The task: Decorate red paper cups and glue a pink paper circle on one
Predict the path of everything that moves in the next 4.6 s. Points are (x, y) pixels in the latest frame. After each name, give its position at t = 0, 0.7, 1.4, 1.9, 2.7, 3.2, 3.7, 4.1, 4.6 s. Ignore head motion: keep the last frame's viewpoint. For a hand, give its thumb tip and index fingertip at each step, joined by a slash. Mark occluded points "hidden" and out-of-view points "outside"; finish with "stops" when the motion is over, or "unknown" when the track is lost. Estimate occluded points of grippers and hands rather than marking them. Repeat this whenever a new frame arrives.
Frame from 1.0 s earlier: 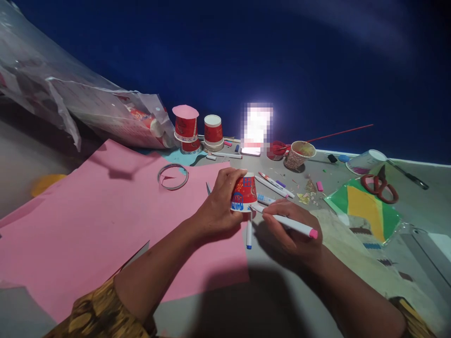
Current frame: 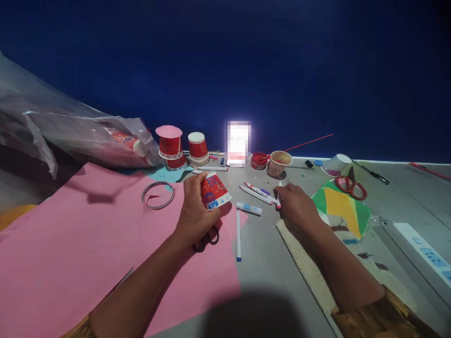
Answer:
red patterned paper cup: (215, 192) (225, 196) (226, 196) (221, 192) (226, 196) (228, 200) stops
white marker with red tip: (260, 192) (260, 192) (261, 195) (268, 188) (278, 219) (266, 234) (269, 232) stops
left hand: (220, 205)/(210, 174) (215, 213)/(223, 181) (221, 209)/(224, 180) (225, 207)/(215, 176) (225, 213)/(223, 178) (234, 216)/(227, 181) stops
right hand: (284, 205)/(274, 194) (266, 195)/(265, 198) (263, 199)/(265, 201) (264, 201)/(260, 186) (264, 211)/(261, 211) (253, 225)/(249, 228) (254, 223)/(249, 226) stops

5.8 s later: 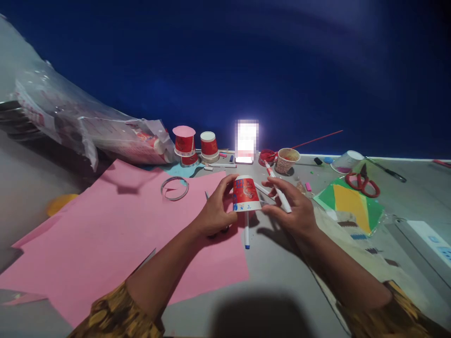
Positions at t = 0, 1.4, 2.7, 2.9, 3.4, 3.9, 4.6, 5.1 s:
red patterned paper cup: (246, 193) (237, 195) (228, 185) (228, 185) (228, 186) (231, 189) (236, 192) (236, 192)
white marker with red tip: (278, 189) (265, 241) (254, 202) (248, 210) (247, 227) stops
white marker with blue end: (247, 229) (247, 229) (247, 229) (247, 229) (248, 245) (270, 218) (268, 224) (269, 224)
left hand: (244, 215)/(242, 178) (238, 211)/(239, 178) (229, 199)/(226, 169) (227, 199)/(226, 169) (228, 199)/(226, 169) (237, 203)/(230, 172) (239, 205)/(236, 175) (236, 206)/(236, 175)
right hand: (261, 205)/(265, 181) (261, 221)/(257, 225) (261, 215)/(250, 209) (249, 228)/(246, 227) (247, 238)/(248, 245) (265, 218)/(258, 213) (257, 221)/(255, 221) (259, 218)/(258, 221)

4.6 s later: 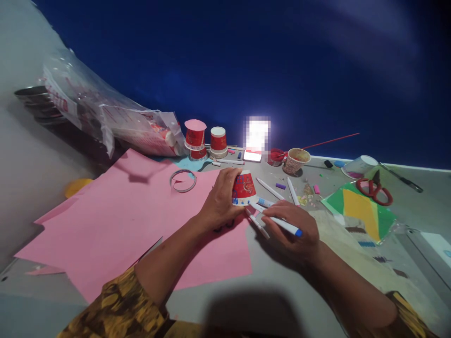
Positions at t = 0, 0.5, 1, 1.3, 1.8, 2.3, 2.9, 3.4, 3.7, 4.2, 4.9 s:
red patterned paper cup: (244, 188) (244, 188) (243, 188) (236, 180) (228, 174) (231, 176) (239, 182) (243, 185) stops
white marker with red tip: (256, 223) (256, 223) (256, 223) (256, 223) (256, 223) (252, 215) (289, 206) (290, 212) (287, 213) stops
white marker with blue end: (279, 221) (282, 220) (284, 219) (269, 219) (250, 229) (247, 233) stops
left hand: (245, 201)/(246, 171) (243, 202)/(246, 171) (245, 202)/(245, 171) (233, 194)/(234, 163) (229, 187)/(224, 158) (231, 191)/(226, 160) (236, 197)/(236, 165) (240, 202)/(241, 169) (241, 202)/(243, 169) stops
right hand: (264, 217)/(263, 217) (266, 215)/(266, 218) (270, 214)/(268, 216) (261, 217)/(256, 213) (255, 233)/(243, 232) (259, 226)/(251, 212) (277, 211)/(271, 202) (278, 213)/(272, 210) (274, 213)/(268, 210) stops

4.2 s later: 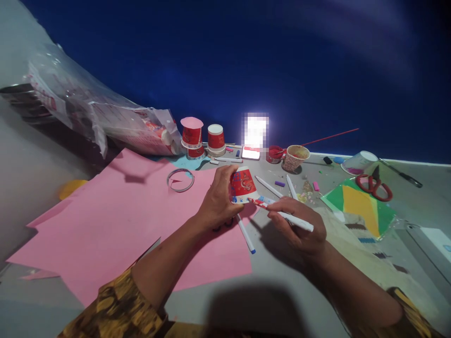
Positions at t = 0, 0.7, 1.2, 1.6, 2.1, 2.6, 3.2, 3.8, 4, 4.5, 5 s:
white marker with red tip: (285, 214) (284, 215) (288, 212) (286, 215) (288, 214) (287, 214) (286, 217) (287, 217) (285, 217) (277, 221) (281, 220)

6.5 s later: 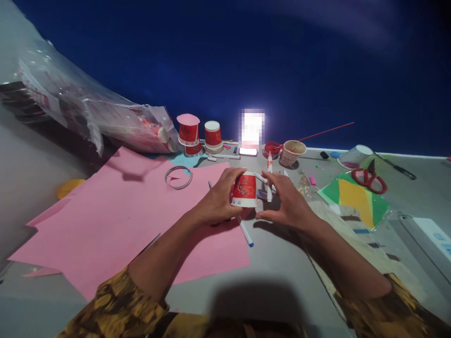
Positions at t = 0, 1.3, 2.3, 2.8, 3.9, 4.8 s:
red patterned paper cup: (244, 190) (228, 175) (241, 187) (241, 188) (235, 181) (229, 174)
white marker with red tip: (270, 178) (252, 200) (252, 200) (252, 200) (252, 200) (256, 193)
white marker with blue end: (244, 229) (270, 213) (275, 208) (275, 210) (273, 219) (247, 220)
left hand: (242, 207)/(250, 171) (228, 189)/(228, 158) (245, 204)/(246, 170) (247, 205)/(247, 172) (234, 196)/(238, 166) (228, 189)/(227, 159)
right hand: (254, 213)/(258, 174) (259, 212)/(259, 213) (263, 207)/(260, 209) (262, 208)/(260, 212) (259, 216)/(255, 219) (264, 207)/(256, 201)

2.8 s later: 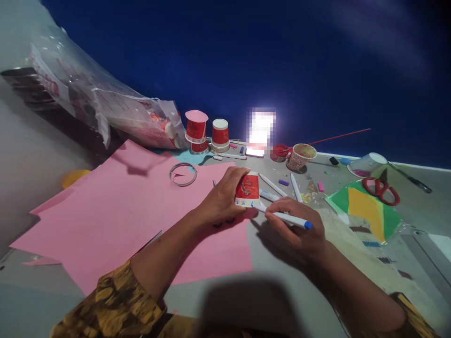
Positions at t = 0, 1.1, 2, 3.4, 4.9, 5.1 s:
red patterned paper cup: (247, 190) (242, 182) (236, 175) (247, 186) stops
white marker with red tip: (260, 204) (260, 204) (262, 196) (288, 216) (291, 215) (293, 217)
white marker with blue end: (286, 217) (283, 227) (255, 226) stops
left hand: (252, 208)/(254, 173) (239, 197)/(245, 166) (233, 190)/(234, 159) (251, 203)/(251, 169) stops
right hand: (270, 213)/(267, 217) (266, 221)/(262, 224) (270, 211)/(261, 205) (272, 210)/(266, 210) (275, 209)/(267, 210) (276, 210)/(267, 211)

